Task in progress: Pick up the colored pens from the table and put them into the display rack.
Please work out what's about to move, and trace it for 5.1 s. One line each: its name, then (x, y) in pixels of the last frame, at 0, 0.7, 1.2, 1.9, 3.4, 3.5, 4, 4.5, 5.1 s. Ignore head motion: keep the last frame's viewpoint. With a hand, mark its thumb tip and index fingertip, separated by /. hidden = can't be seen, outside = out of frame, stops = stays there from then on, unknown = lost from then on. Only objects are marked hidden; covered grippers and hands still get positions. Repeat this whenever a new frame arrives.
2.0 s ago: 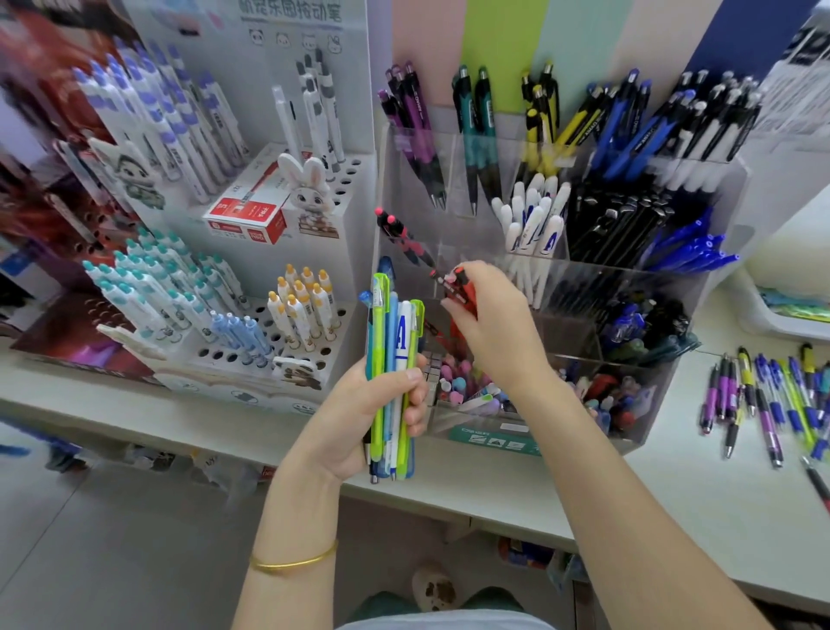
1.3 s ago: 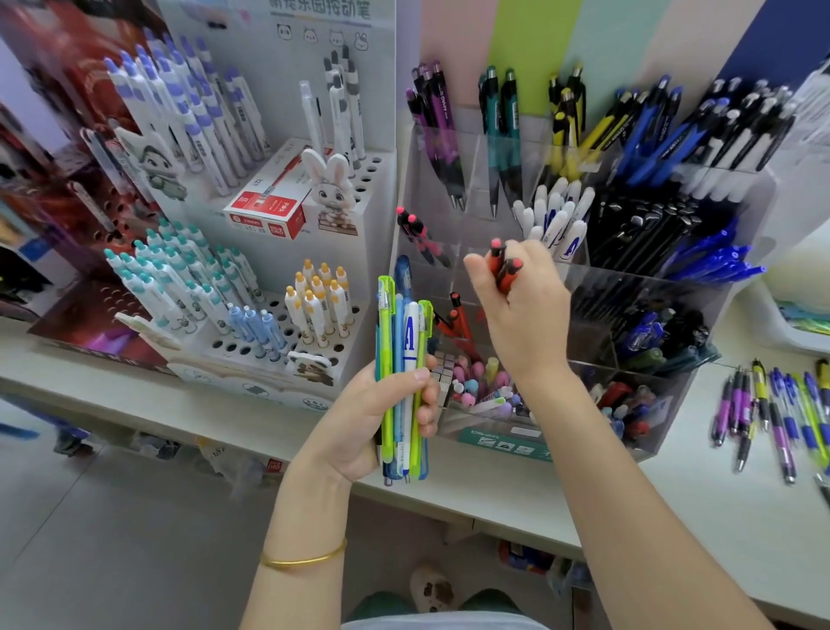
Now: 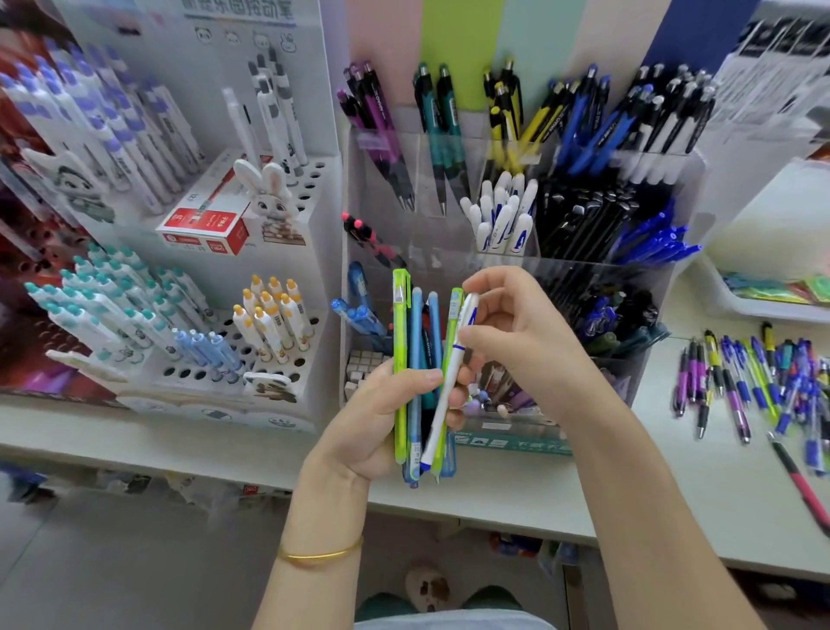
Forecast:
pair of lime green pens: (421, 370) (410, 362) (462, 345) (493, 383) (473, 334) stops
purple and black pen: hidden hidden hidden hidden (443, 441) (440, 433) (411, 370) (425, 285) (445, 166)
white pen with blue trim: (449, 379) (426, 369) (432, 376) (468, 392) (456, 377) (451, 373) (381, 322) (384, 276) (277, 233)
pair of light blue pens: (416, 383) (408, 379) (430, 388) (457, 398) (432, 398) (427, 393) (393, 365) (405, 307) (309, 267)
bunch of teal and assorted pens: (425, 383) (413, 379) (418, 383) (449, 405) (425, 391) (419, 385) (375, 352) (365, 302) (255, 265)
left hand: (451, 380)/(475, 367) (454, 364)/(460, 353) (452, 375)/(457, 359) (504, 407)/(495, 398) (453, 379)/(474, 339) (453, 372)/(467, 335) (400, 337)/(389, 284) (388, 267)/(379, 258) (267, 211)/(272, 210)
right hand: (462, 333)/(459, 290) (423, 314)/(430, 268) (468, 282)/(468, 278) (489, 308)/(498, 328) (497, 320)/(492, 313) (485, 336)/(481, 333) (438, 397)/(454, 398) (482, 324)/(474, 310) (513, 142)/(521, 133)

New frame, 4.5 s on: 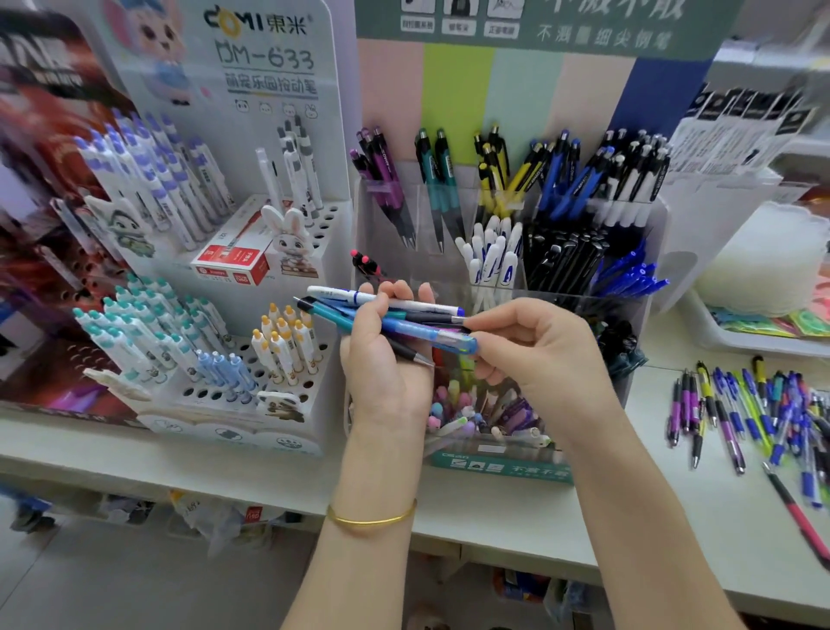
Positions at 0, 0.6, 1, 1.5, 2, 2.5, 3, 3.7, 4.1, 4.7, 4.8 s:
purple and black pen: (422, 311) (440, 211) (421, 124) (384, 165) (397, 160) stops
white pen with blue trim: (386, 303) (296, 265) (353, 260) (377, 265) (528, 245) (515, 247) hidden hidden hidden hidden hidden
pair of light blue pens: (405, 330) (322, 294) (360, 299) (375, 306) (437, 350) (446, 358) (445, 378) (430, 416) (409, 428) (424, 361) (418, 364)
bunch of teal and assorted pens: (370, 325) (276, 292) (329, 283) (347, 288) (419, 338) (431, 347) (429, 367) (415, 397) (388, 409) (333, 390) (318, 384)
left hand: (390, 295)/(382, 287) (288, 247)/(293, 246) (354, 250)/(349, 226) (378, 256)/(381, 227) (457, 319)/(468, 300) (466, 334)/(483, 301) (467, 358)/(490, 335) (412, 338)/(469, 367) (393, 352)/(444, 378) (332, 346)/(359, 335) (333, 339)/(350, 335)
right hand: (471, 344)/(463, 332) (495, 192)/(501, 186) (446, 82)/(443, 75) (390, 142)/(387, 122) (541, 196)/(538, 190) (512, 226)/(525, 202) (444, 288)/(445, 304) (411, 348)/(417, 338) (402, 355)/(412, 348) (481, 344)/(488, 351) (465, 352)/(474, 359)

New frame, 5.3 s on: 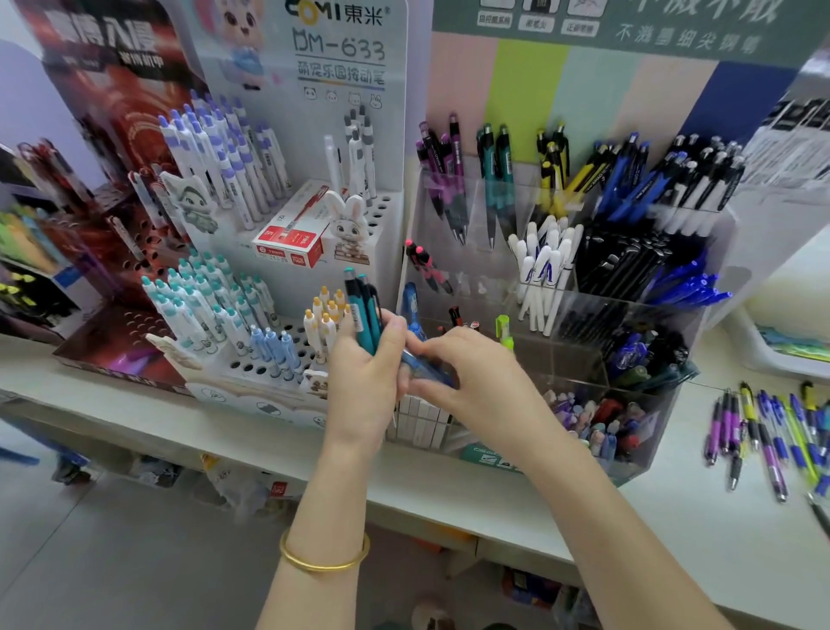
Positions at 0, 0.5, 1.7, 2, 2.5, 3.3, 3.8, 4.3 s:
pair of light blue pens: (425, 369) (458, 236) (433, 311) (427, 328) (427, 328) hidden hidden hidden
bunch of teal and assorted pens: (367, 325) (359, 346) (458, 234) (552, 89) (496, 171) hidden hidden hidden
left hand: (394, 317)/(403, 332) (382, 323)/(385, 316) (469, 285)/(478, 269) (471, 218)/(468, 190) (473, 210)/(476, 185) (821, 468)/outside (758, 448)/(726, 401) (740, 437)/(723, 392)
right hand: (407, 378)/(412, 361) (441, 238)/(443, 234) (451, 227)/(453, 217) (585, 50)/(589, 45) (512, 136)/(509, 118) outside outside outside

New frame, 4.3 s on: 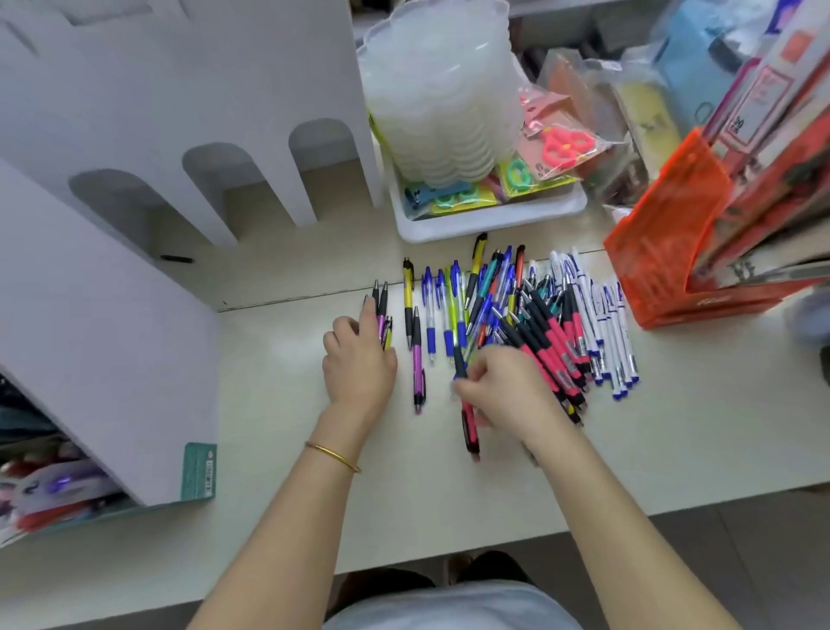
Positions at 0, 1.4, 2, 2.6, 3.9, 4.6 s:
bundle of mixed colored pens: (421, 318) (430, 322) (425, 324) (420, 322) (379, 341) (349, 284)
pair of blue and clear pens: (437, 312) hidden hidden hidden hidden (328, 273)
left hand: (386, 345)/(363, 296) (442, 315)/(415, 269) (445, 320)/(420, 275) (439, 345)/(399, 275) (389, 362)/(355, 290) (376, 310)/(312, 240)
right hand: (459, 387)/(476, 398) (466, 324)/(467, 294) (453, 337)/(444, 307) (445, 339)/(455, 284) (444, 331)/(445, 330) (357, 352)/(348, 319)

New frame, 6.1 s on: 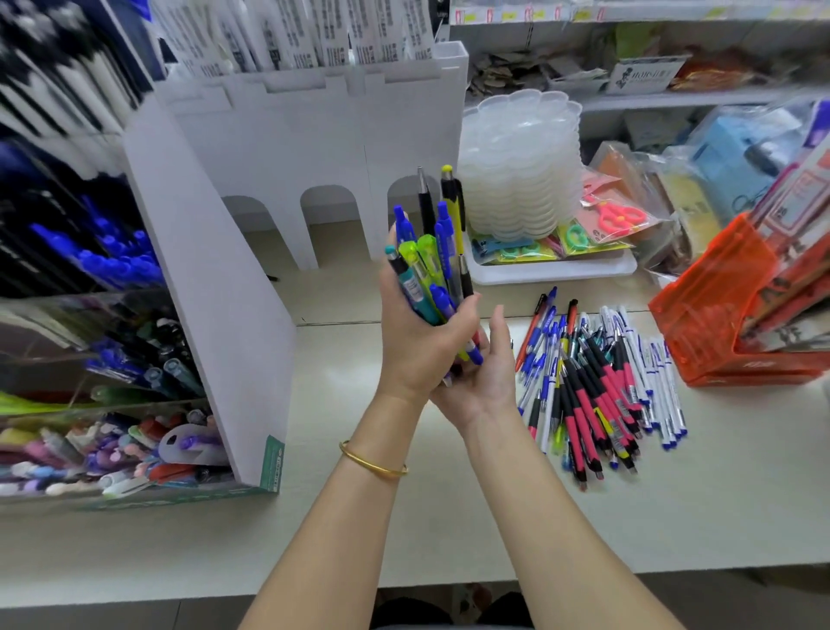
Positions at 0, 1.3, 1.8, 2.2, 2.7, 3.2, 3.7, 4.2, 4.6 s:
bundle of mixed colored pens: (434, 279) (409, 337) (411, 355) (395, 356) (357, 388) (274, 503) outside outside outside
pair of blue and clear pens: (434, 260) (396, 336) (391, 348) (378, 364) (352, 395) (272, 494) outside outside outside
right hand: (489, 302)/(443, 299) (372, 363)/(416, 281) (374, 376)/(407, 317) (373, 339)/(382, 319) (407, 290)/(385, 298) (271, 428)/(255, 404) outside outside outside

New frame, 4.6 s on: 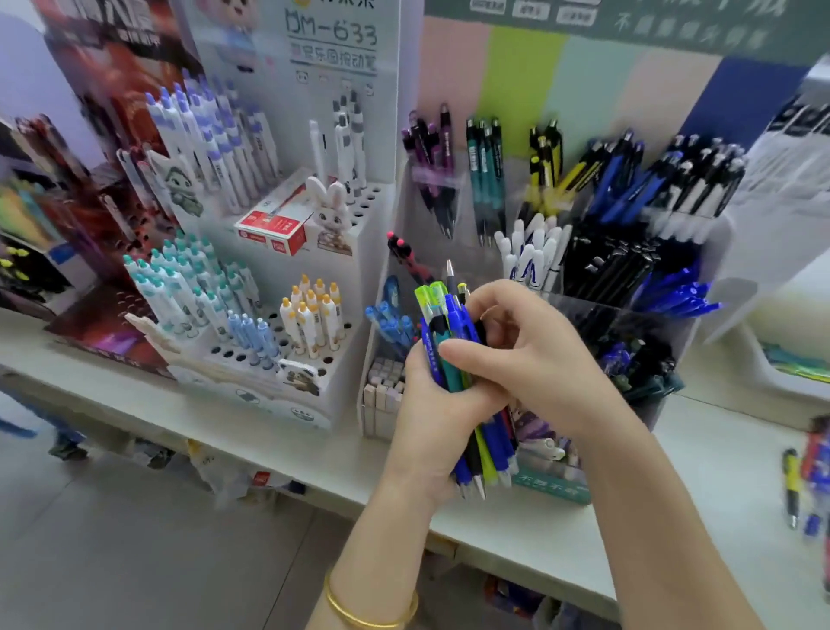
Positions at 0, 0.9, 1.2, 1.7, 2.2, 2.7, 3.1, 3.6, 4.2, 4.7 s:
bundle of mixed colored pens: (462, 383) (558, 351) (564, 351) (593, 353) (584, 351) (580, 357) (569, 360) (576, 357) (570, 359) (481, 370)
pair of blue and clear pens: (472, 377) (635, 372) (775, 291) (733, 271) (703, 258) (713, 254) (708, 259) (702, 269) (699, 277) (699, 277)
left hand: (507, 384)/(474, 333) (612, 366)/(603, 345) (618, 342)/(587, 330) (647, 352)/(621, 335) (637, 355)/(620, 325) (628, 366)/(614, 350) (623, 364)/(601, 340) (628, 363)/(604, 342) (625, 376)/(606, 345) (522, 379)/(503, 331)
right hand: (437, 346)/(458, 327) (641, 326)/(633, 308) (802, 271)/(815, 261) (716, 261)/(755, 237) (680, 253)/(714, 214) (697, 248)/(720, 211) (686, 252)/(699, 228) (707, 264)/(706, 239) (704, 280)/(714, 247) (452, 285)/(453, 249)

